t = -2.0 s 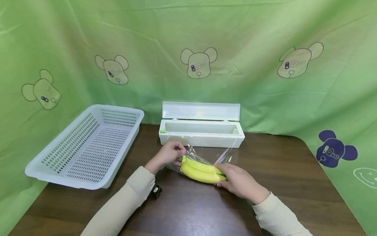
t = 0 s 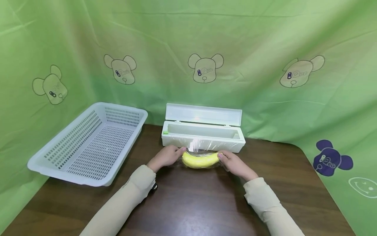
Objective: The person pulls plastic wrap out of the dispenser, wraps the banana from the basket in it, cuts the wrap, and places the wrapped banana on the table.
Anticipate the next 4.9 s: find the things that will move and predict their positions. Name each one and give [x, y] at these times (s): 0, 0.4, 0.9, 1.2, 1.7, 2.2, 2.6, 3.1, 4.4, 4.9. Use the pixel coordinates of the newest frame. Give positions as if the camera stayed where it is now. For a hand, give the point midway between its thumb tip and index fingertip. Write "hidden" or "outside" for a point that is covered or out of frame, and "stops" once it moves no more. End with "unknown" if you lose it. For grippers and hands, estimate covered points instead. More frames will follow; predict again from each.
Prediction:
small green slide cutter: [166, 132] [166, 132] [166, 132] [166, 132] [166, 132] [165, 132] [169, 132] [171, 132] [181, 134] [188, 134]
left hand: [191, 153] [193, 148] [180, 140] [180, 127] stops
right hand: [228, 157] [229, 151] [233, 147] [226, 136] [184, 129] [176, 133] [179, 133] [182, 134] [192, 135] [199, 136]

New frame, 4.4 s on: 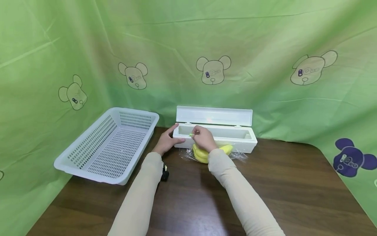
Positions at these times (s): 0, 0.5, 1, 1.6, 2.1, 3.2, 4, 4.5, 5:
small green slide cutter: [191, 135] [198, 135] [200, 136] [201, 135] [208, 136] [220, 136] [228, 137] [235, 138] [241, 138]
right hand: [202, 136] [209, 137] [211, 137] [212, 137] [218, 137] [232, 138] [239, 139] [247, 140] [252, 139]

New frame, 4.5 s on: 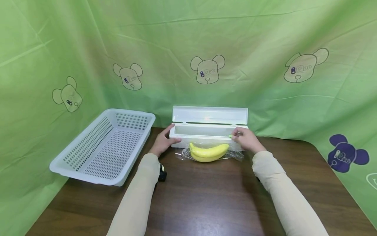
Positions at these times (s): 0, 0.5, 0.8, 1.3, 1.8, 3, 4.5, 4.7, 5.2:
small green slide cutter: [231, 136] [237, 136] [238, 137] [241, 137] [243, 137] [249, 138] stops
right hand: [243, 138] [248, 138] [249, 137] [252, 138] [253, 138] [260, 139] [259, 139] [257, 137] [247, 141]

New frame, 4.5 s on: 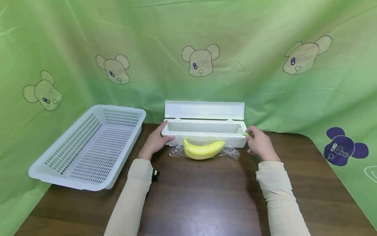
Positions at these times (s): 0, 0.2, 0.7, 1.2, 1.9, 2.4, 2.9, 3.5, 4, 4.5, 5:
yellow banana bunch: [203, 150] [203, 150] [203, 150] [205, 154] [209, 163] [209, 163] [207, 162] [207, 162] [205, 163] [210, 172] [210, 172]
clear plastic wrap sheet: [204, 147] [204, 147] [203, 146] [204, 149] [207, 158] [210, 162] [207, 162] [206, 161] [206, 162] [210, 171] [210, 170]
left hand: [180, 128] [181, 128] [182, 136] [182, 136] [183, 144] [192, 171] [189, 167] [189, 159] [207, 160] [209, 168] [208, 165]
right hand: [256, 135] [254, 132] [243, 137] [246, 139] [252, 144] [250, 163] [244, 162] [240, 152] [222, 158] [230, 170] [228, 171]

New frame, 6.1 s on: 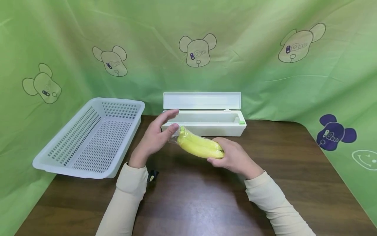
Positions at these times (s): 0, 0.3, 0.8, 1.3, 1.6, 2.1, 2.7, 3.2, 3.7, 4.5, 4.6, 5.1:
yellow banana bunch: [199, 146] [194, 150] [193, 151] [194, 148] [193, 144] [192, 148] [202, 140] [204, 136] [198, 141] [188, 134] [187, 134] [184, 132]
clear plastic wrap sheet: [198, 145] [193, 149] [193, 149] [194, 147] [193, 143] [192, 146] [202, 139] [203, 135] [199, 140] [189, 133] [189, 134] [185, 132]
left hand: [190, 118] [192, 122] [193, 123] [185, 115] [190, 113] [183, 114] [192, 124] [182, 113] [189, 119] [172, 119] [174, 119] [175, 123]
right hand: [219, 153] [213, 156] [211, 157] [212, 154] [212, 153] [216, 153] [224, 145] [226, 143] [219, 144] [206, 121] [207, 118] [199, 117]

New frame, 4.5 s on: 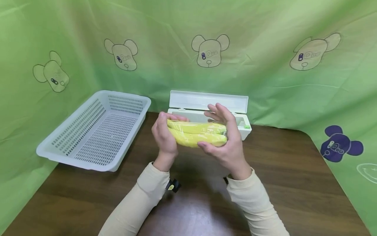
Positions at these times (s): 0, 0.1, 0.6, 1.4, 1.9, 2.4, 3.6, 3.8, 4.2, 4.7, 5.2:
yellow banana bunch: [197, 134] [196, 134] [192, 132] [188, 129] [190, 131] [199, 132] [199, 137] [192, 133] [207, 133] [245, 150] [240, 149]
clear plastic wrap sheet: [197, 133] [197, 133] [193, 131] [189, 129] [191, 130] [199, 132] [199, 136] [193, 132] [207, 132] [245, 149] [240, 149]
left hand: [180, 117] [182, 118] [182, 122] [186, 122] [184, 125] [187, 118] [188, 119] [181, 123] [195, 121] [243, 133] [240, 134]
right hand: [217, 122] [218, 119] [208, 117] [208, 118] [221, 111] [229, 113] [223, 123] [227, 115] [241, 112] [267, 141] [263, 142]

